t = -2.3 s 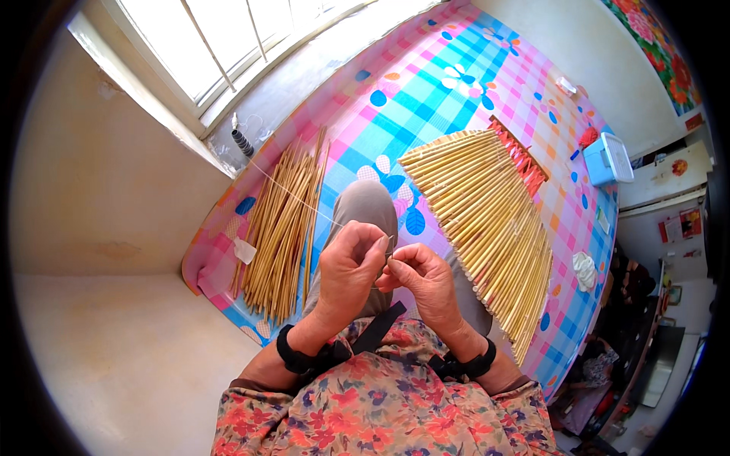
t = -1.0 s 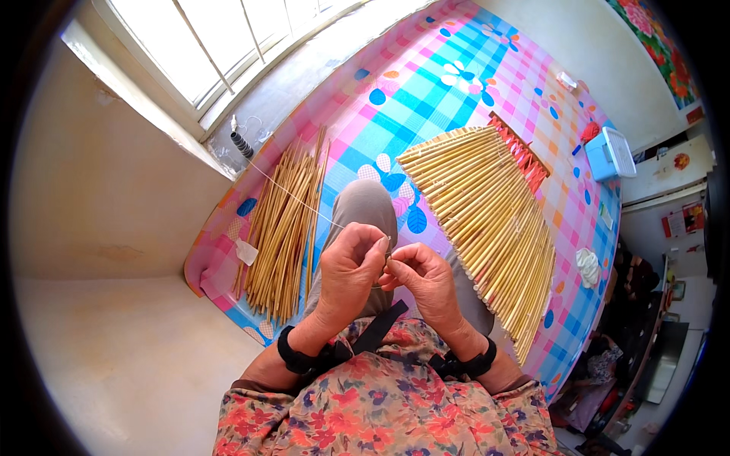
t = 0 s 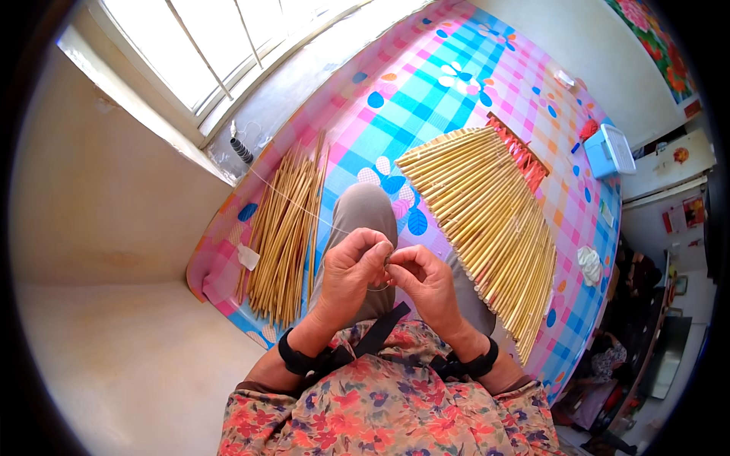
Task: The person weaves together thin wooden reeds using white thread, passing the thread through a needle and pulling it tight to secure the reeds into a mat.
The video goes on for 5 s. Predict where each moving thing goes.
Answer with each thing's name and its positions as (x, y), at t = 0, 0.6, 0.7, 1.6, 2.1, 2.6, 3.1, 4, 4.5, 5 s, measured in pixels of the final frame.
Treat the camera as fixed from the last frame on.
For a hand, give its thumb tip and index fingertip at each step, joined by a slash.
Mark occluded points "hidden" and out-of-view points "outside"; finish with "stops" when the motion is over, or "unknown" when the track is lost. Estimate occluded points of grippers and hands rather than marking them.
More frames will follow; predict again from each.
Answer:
metal sewing needle: (387, 260) hidden hidden (448, 237) (441, 389) (435, 233) (411, 248) hidden hidden (395, 249)
white thread: (321, 219) (328, 224) (328, 224) (344, 229) (376, 243) (333, 221) (334, 226) (337, 229) (336, 227) (326, 222)
left hand: (385, 243)/(387, 246) (390, 253)/(397, 256) (391, 253)/(397, 256) (411, 280)/(411, 274) outside (404, 281)/(406, 271) (400, 251)/(406, 243) (410, 260)/(412, 253) (403, 255)/(404, 248) (390, 249)/(393, 242)
right hand: (393, 268)/(390, 259) (405, 258)/(406, 250) (405, 257)/(407, 249) (440, 254)/(435, 251) (433, 346)/(428, 338) (435, 250)/(432, 243) (415, 260)/(410, 254) (420, 253)/(422, 262) (431, 245)/(425, 249) (397, 256)/(391, 255)

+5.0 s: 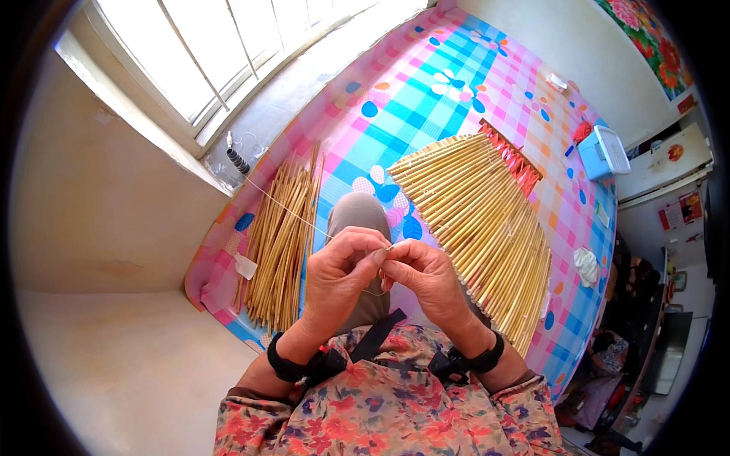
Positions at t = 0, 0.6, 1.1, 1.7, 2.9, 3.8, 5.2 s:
metal sewing needle: (387, 255) (387, 250) (382, 252) (381, 254) hidden (458, 351) hidden
white thread: (319, 230) (315, 229) (313, 228) (315, 227) (360, 241) (329, 256) (325, 229)
left hand: (382, 255)/(384, 249) (374, 247)/(373, 245) (371, 248)/(371, 246) (373, 249)/(374, 248) (387, 340)/(394, 337) outside (391, 259)/(397, 254)
right hand: (389, 262)/(383, 262) (392, 260)/(387, 252) (387, 264)/(384, 255) (387, 264)/(382, 256) (395, 291)/(391, 283) (428, 366)/(428, 344) (403, 258)/(394, 254)

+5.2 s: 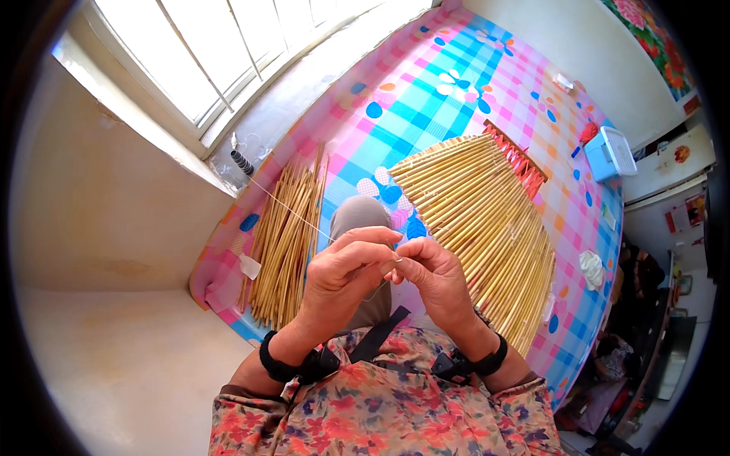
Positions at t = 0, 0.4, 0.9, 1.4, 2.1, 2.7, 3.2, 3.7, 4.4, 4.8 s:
left hand: (387, 263)/(393, 258) (390, 266)/(394, 260) (396, 270)/(397, 263) (388, 266)/(389, 260) (376, 259)/(377, 253) (373, 256)/(371, 255) stops
right hand: (399, 263)/(391, 258) (428, 253)/(407, 265) (405, 263)/(407, 271) (417, 260)/(415, 258) (389, 264)/(384, 260) (387, 269)/(383, 263) stops

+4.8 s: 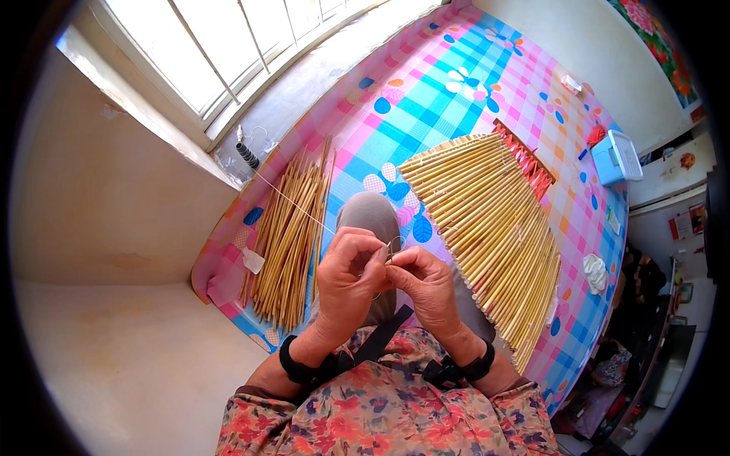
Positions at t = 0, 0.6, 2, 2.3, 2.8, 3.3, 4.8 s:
metal sewing needle: (390, 253) (388, 252) (577, 332) (580, 363) (581, 410) hidden (590, 414)
white thread: (323, 225) (323, 226) (353, 270) (375, 264) (391, 265) (392, 275) (408, 275)
left hand: (382, 253)/(379, 250) (379, 250)/(379, 248) outside outside outside outside outside
right hand: (392, 268)/(389, 263) (391, 268)/(388, 263) (540, 379)/(534, 370) (518, 384)/(509, 374) (547, 417)/(537, 411) (551, 407)/(533, 404) (573, 416)/(549, 420)

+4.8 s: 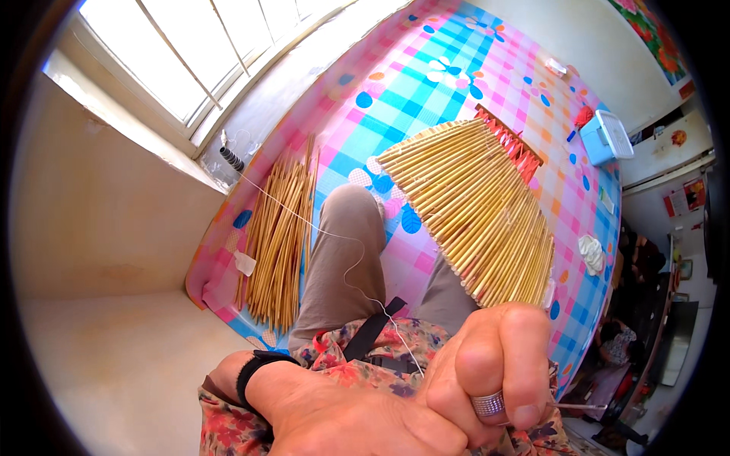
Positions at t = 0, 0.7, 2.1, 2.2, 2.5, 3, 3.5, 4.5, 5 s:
metal sewing needle: (579, 407) hidden (398, 266) (399, 266) (401, 266) (398, 258) (380, 236) (366, 233) (367, 236)
white thread: (360, 258) (309, 230) (311, 232) (312, 232) (311, 231) (309, 227) (297, 224) (286, 219) (288, 219)
left hand: outside (381, 245)/(387, 237) (393, 251)/(398, 248) (395, 249)/(400, 246) (393, 252)/(401, 245) (390, 240)/(394, 236) (370, 235)/(372, 229) (352, 229)/(348, 225) (354, 228)/(354, 227)
right hand: (558, 408)/(530, 414) (400, 245)/(395, 240) (443, 229)/(430, 221) (423, 239)/(408, 217) (405, 249)/(397, 237) (440, 215)/(433, 212) (385, 243)/(377, 235) (376, 239)/(367, 236) (376, 240)/(369, 236)

